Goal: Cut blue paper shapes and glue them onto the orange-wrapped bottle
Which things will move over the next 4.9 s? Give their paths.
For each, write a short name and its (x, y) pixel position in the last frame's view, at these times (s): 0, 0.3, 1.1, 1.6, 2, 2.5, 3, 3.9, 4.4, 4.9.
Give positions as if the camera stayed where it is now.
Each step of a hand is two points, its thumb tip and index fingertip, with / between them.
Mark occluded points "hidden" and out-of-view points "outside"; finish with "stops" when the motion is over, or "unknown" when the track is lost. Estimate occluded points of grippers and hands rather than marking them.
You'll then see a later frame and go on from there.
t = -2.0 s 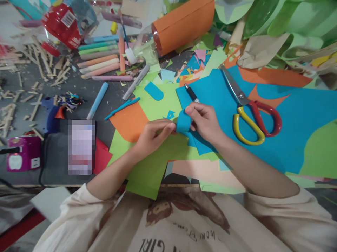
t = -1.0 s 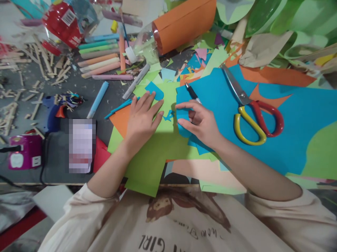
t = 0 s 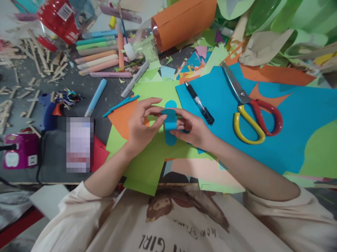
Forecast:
rounded blue paper strip: (171, 132) (171, 130) (171, 129) (171, 128) (172, 120) (175, 116) (177, 114) (168, 124) (172, 121) (173, 121)
left hand: (166, 116)/(160, 102) (168, 118)/(163, 107) (169, 122)/(165, 117) (168, 121)/(166, 118) (169, 123)/(171, 121) (172, 126)/(175, 126) (170, 133)/(179, 127) (180, 127)/(175, 121) (179, 123)/(172, 118) (177, 122)/(170, 116)
right hand: (169, 133)/(163, 113) (170, 132)/(163, 112) (170, 131)/(163, 111) (170, 132)/(163, 111) (170, 129)/(165, 109) (173, 126)/(168, 104) (181, 116)/(173, 100) (178, 119)/(175, 100) (175, 118)/(185, 130) (175, 116)/(182, 130)

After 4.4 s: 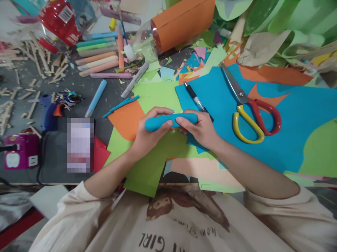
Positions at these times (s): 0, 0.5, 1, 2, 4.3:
rounded blue paper strip: (172, 121) (172, 121) (174, 122) (176, 117) (181, 107)
dark blue hot glue gun: (51, 109) (51, 109) (51, 109) (51, 109) (116, 97)
left hand: (178, 123)/(172, 118) (177, 122)/(170, 117) (179, 125)/(172, 119) (164, 118)/(164, 107) (141, 109)/(118, 95)
right hand: (174, 118)/(184, 130) (174, 116)/(182, 130) (175, 121)/(188, 133) (176, 113)/(184, 129) (182, 102)/(188, 119)

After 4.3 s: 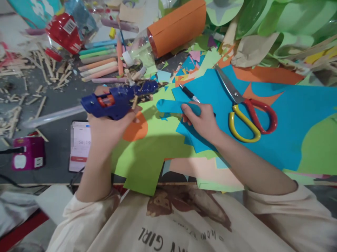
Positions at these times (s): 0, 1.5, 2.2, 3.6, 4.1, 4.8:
rounded blue paper strip: (178, 108) (180, 104) (181, 102) (196, 90) (187, 96) (183, 101)
dark blue hot glue gun: (115, 100) (158, 119) (159, 120) (155, 117) (39, 112) (59, 111)
left hand: (139, 111)/(118, 99) (159, 127)/(150, 122) (160, 129)/(152, 122) (158, 123)/(148, 118) (61, 101)/(46, 112) (161, 100)/(161, 97)
right hand: (178, 103)/(185, 119) (185, 102)/(190, 119) (187, 100)/(188, 117) (200, 87)/(198, 106) (192, 92)/(189, 109) (188, 98)/(189, 116)

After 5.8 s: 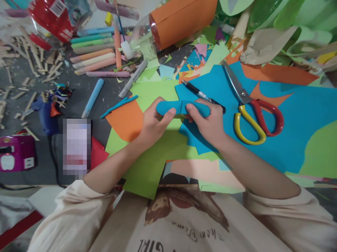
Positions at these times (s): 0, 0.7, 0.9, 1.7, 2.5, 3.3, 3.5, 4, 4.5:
rounded blue paper strip: (182, 109) (176, 110) (182, 110) (180, 109) (181, 110) (180, 110) (181, 116) (179, 123) (179, 119)
left hand: (180, 107)/(163, 115) (178, 107)/(168, 109) (184, 115)/(172, 102) (178, 111)/(171, 95) (178, 116)/(173, 98) (180, 115)/(174, 108) (180, 114)/(178, 111) (184, 111)/(176, 114) (184, 112)/(174, 116)
right hand: (185, 105)/(190, 119) (173, 116)/(183, 118) (178, 112)/(186, 117) (176, 114)/(187, 115) (176, 114)/(190, 116) (176, 115)/(189, 120) (177, 112)/(189, 119) (174, 117)/(185, 123) (180, 116)/(183, 119)

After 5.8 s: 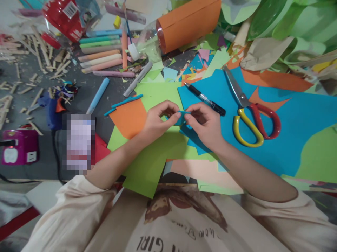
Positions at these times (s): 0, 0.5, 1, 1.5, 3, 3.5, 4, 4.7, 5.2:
left hand: (185, 114)/(176, 116) (184, 117)/(177, 118) (185, 118)/(179, 122) (185, 119)/(178, 123) (188, 116)/(178, 119) stops

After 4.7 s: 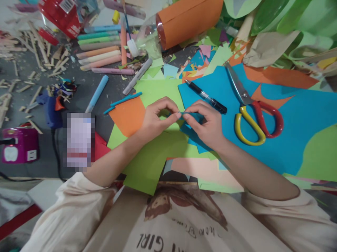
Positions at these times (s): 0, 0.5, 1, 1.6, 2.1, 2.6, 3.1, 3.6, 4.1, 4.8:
rounded blue paper strip: (183, 115) (183, 113) (182, 108) (171, 68) (188, 63) (184, 107) (224, 84) (163, 121) stops
large blue paper sheet: (267, 125) (267, 125) (267, 125) (267, 125) (267, 125) (267, 125) (267, 125) (267, 125) (267, 125) (276, 130)
left hand: (188, 115)/(176, 118) (187, 114)/(177, 116) (158, 89)/(162, 95) (167, 108)/(167, 116) (164, 99)/(167, 102) (179, 108)/(177, 104) (171, 98)/(165, 114) (149, 87)/(151, 102) (164, 95)/(161, 108) (160, 113)/(161, 108)
right hand: (181, 115)/(184, 120) (183, 111)/(185, 117) (184, 108)/(185, 112) (172, 70)/(175, 75) (187, 66)/(194, 71) (183, 102)/(189, 107) (218, 78)/(221, 85) (185, 108)/(179, 109) (182, 111)/(190, 108) (221, 97)/(228, 108)

